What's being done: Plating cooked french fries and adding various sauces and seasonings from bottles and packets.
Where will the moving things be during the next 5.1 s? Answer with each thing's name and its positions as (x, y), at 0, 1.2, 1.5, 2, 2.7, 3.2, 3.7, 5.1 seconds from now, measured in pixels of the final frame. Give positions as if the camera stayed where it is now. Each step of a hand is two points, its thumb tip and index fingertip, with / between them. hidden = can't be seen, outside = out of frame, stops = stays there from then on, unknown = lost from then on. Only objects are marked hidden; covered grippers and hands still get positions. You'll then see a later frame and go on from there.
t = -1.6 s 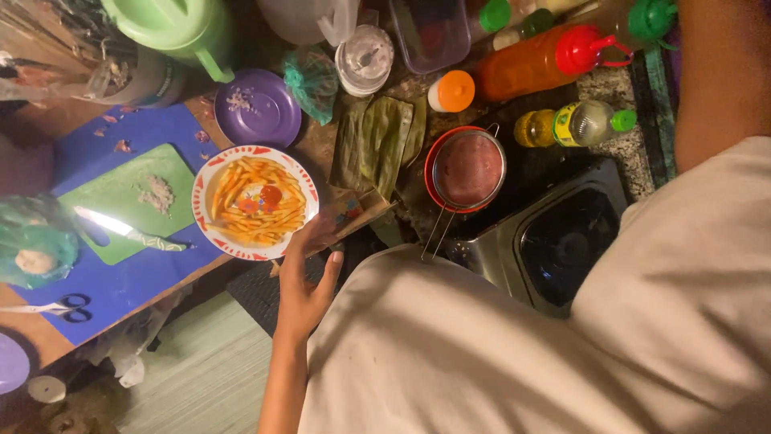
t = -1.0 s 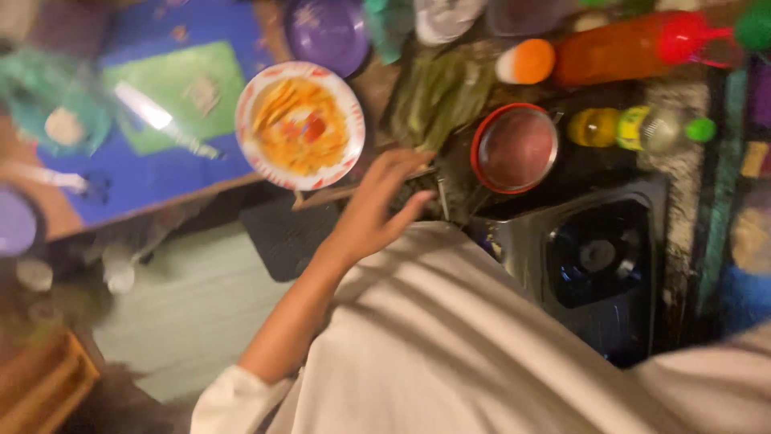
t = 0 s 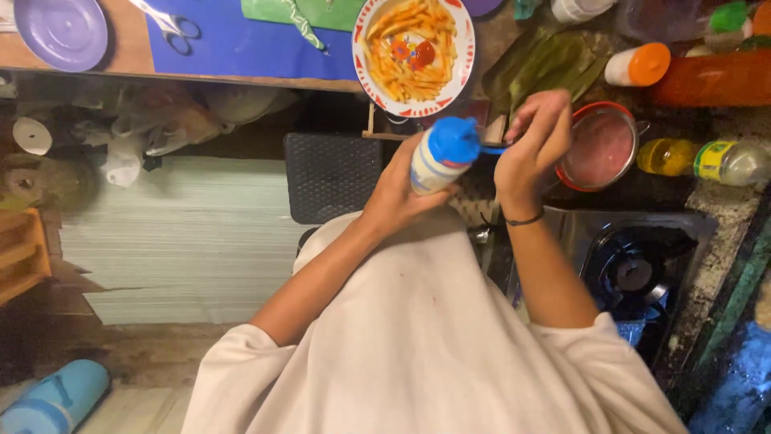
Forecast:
mayonnaise squeeze bottle with blue cap: (438, 160) (465, 69) (482, 67) (462, 52) (457, 53) (458, 53) (463, 40) (461, 36)
left hand: (452, 190)/(429, 127) (291, 157)/(322, 134) (291, 142)/(324, 123) (303, 135)/(330, 120) stops
right hand: (547, 101)/(519, 123) (482, 105)/(506, 54) (483, 100)/(513, 44) (461, 92)/(493, 32) (460, 85)/(481, 31) (464, 83)/(481, 33) (467, 70)/(487, 21) (467, 65)/(488, 16)

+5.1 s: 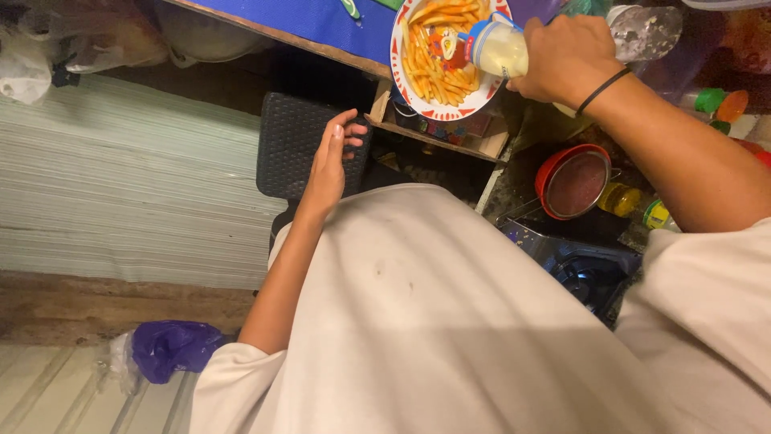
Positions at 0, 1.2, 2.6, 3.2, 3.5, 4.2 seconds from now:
mayonnaise squeeze bottle with blue cap: (510, 54) (503, 65) (509, 61) (537, 108) (467, 152) (485, 160)
left hand: (337, 128)/(358, 113) (335, 130)/(356, 114) (337, 132)/(358, 117) (374, 131)/(391, 121) (485, 172)/(471, 127) (494, 194)/(494, 132)
right hand: (508, 86)/(540, 43) (501, 96)/(531, 56) (506, 93)/(537, 52) (514, 133)/(556, 103) (463, 190)/(489, 143) (600, 143)/(623, 122)

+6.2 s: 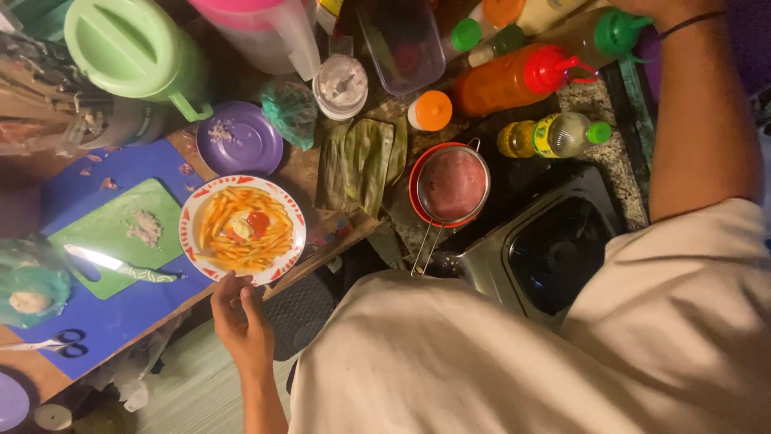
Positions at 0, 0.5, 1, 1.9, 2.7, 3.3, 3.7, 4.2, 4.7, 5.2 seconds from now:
clear bag of purple food picks: hidden hidden hidden (10, 313) outside outside outside outside outside outside
left hand: (244, 290)/(233, 273) (253, 288)/(251, 275) (122, 302)/(115, 294) (7, 351)/(6, 341) outside/(179, 423) outside/(202, 425) outside/(194, 412) outside/(213, 408) outside/(205, 414) outside/(205, 414)

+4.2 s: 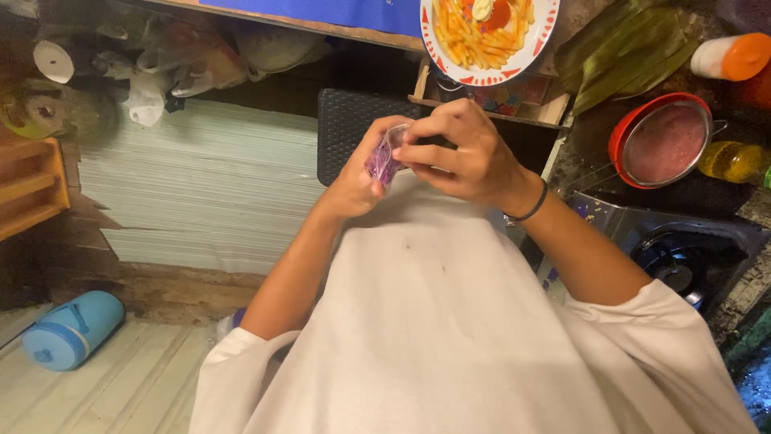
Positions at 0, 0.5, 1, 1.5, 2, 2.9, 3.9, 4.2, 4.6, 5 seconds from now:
clear bag of purple food picks: (385, 158) (386, 158) (388, 158) (397, 141) (407, 138) (419, 118) (456, 148) (465, 140) (442, 130) (422, 128)
purple plastic food pick: hidden hidden hidden hidden hidden (466, 131) (485, 94) (498, 86) (541, 49) (548, 21)
left hand: (376, 197)/(407, 122) (404, 205)/(410, 116) (414, 207)/(405, 118) (419, 158)/(391, 99) (423, 155)/(402, 101) (442, 135)/(419, 83) (471, 177)/(478, 119) (478, 169)/(488, 107) (456, 149)/(459, 95) (437, 143)/(435, 91)
right hand: (407, 155)/(397, 155) (405, 153)/(398, 150) (408, 158)/(403, 158) (412, 141)/(407, 133) (418, 129)/(415, 129) (492, 98)/(501, 105) (477, 106)/(472, 98) (490, 93)/(482, 92) (546, 60)/(541, 46) (569, 20)/(562, 22)

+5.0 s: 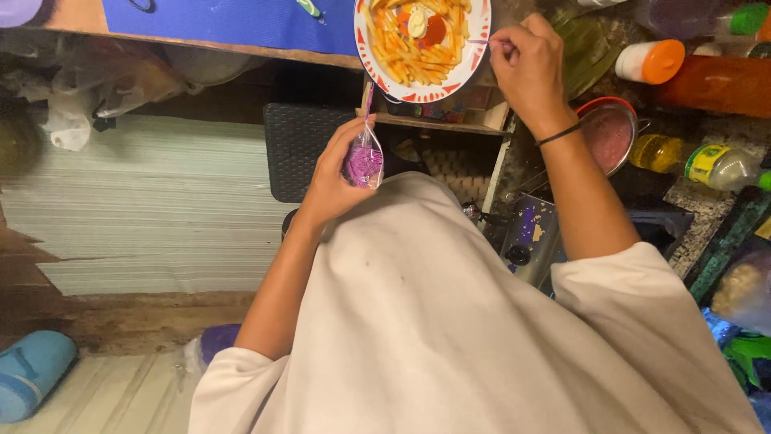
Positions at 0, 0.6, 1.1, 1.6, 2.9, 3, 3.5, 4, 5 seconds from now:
clear bag of purple food picks: (364, 160) (354, 161) (419, 147) (436, 144) (420, 148) (417, 150) (408, 152) (406, 150) (277, 31)
purple plastic food pick: (479, 41) (475, 39) (440, 96) (452, 88) (473, 53) (471, 53) (476, 31) (471, 29) (468, 28)
left hand: (382, 172)/(373, 124) (373, 174)/(364, 125) (438, 176)/(435, 113) (443, 174)/(449, 110) (421, 167)/(429, 108) (420, 168)/(425, 112) (412, 168)/(418, 114) (412, 169)/(416, 114) (298, 71)/(207, 15)
right hand: (499, 41)/(492, 43) (489, 38)/(485, 41) (433, 117)/(431, 113) (442, 119)/(442, 115) (476, 70)/(473, 70) (479, 67)/(474, 68) (484, 45)/(480, 34) (479, 43)/(482, 34) (304, 11)/(305, 10)

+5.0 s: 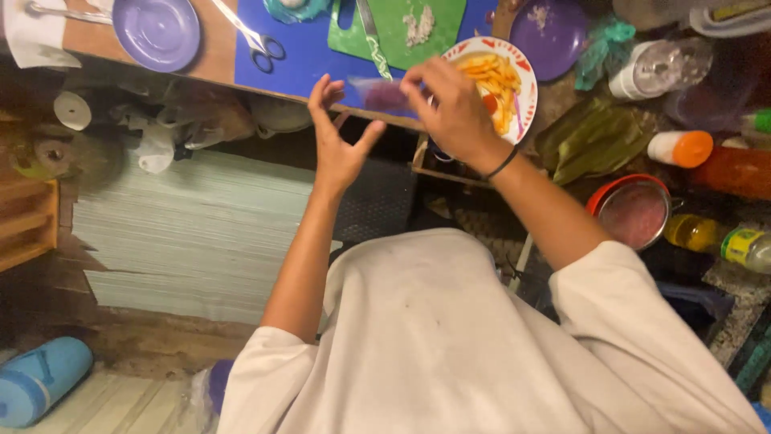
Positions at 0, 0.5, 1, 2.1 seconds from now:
white and red plate of french fries: (484, 94) (484, 94) (484, 94) (482, 69)
clear bag of purple food picks: (385, 95) hidden hidden outside
left hand: (384, 126)/(327, 81) (374, 169)/(373, 157) (409, 157)/(406, 143) (415, 103)/(404, 85)

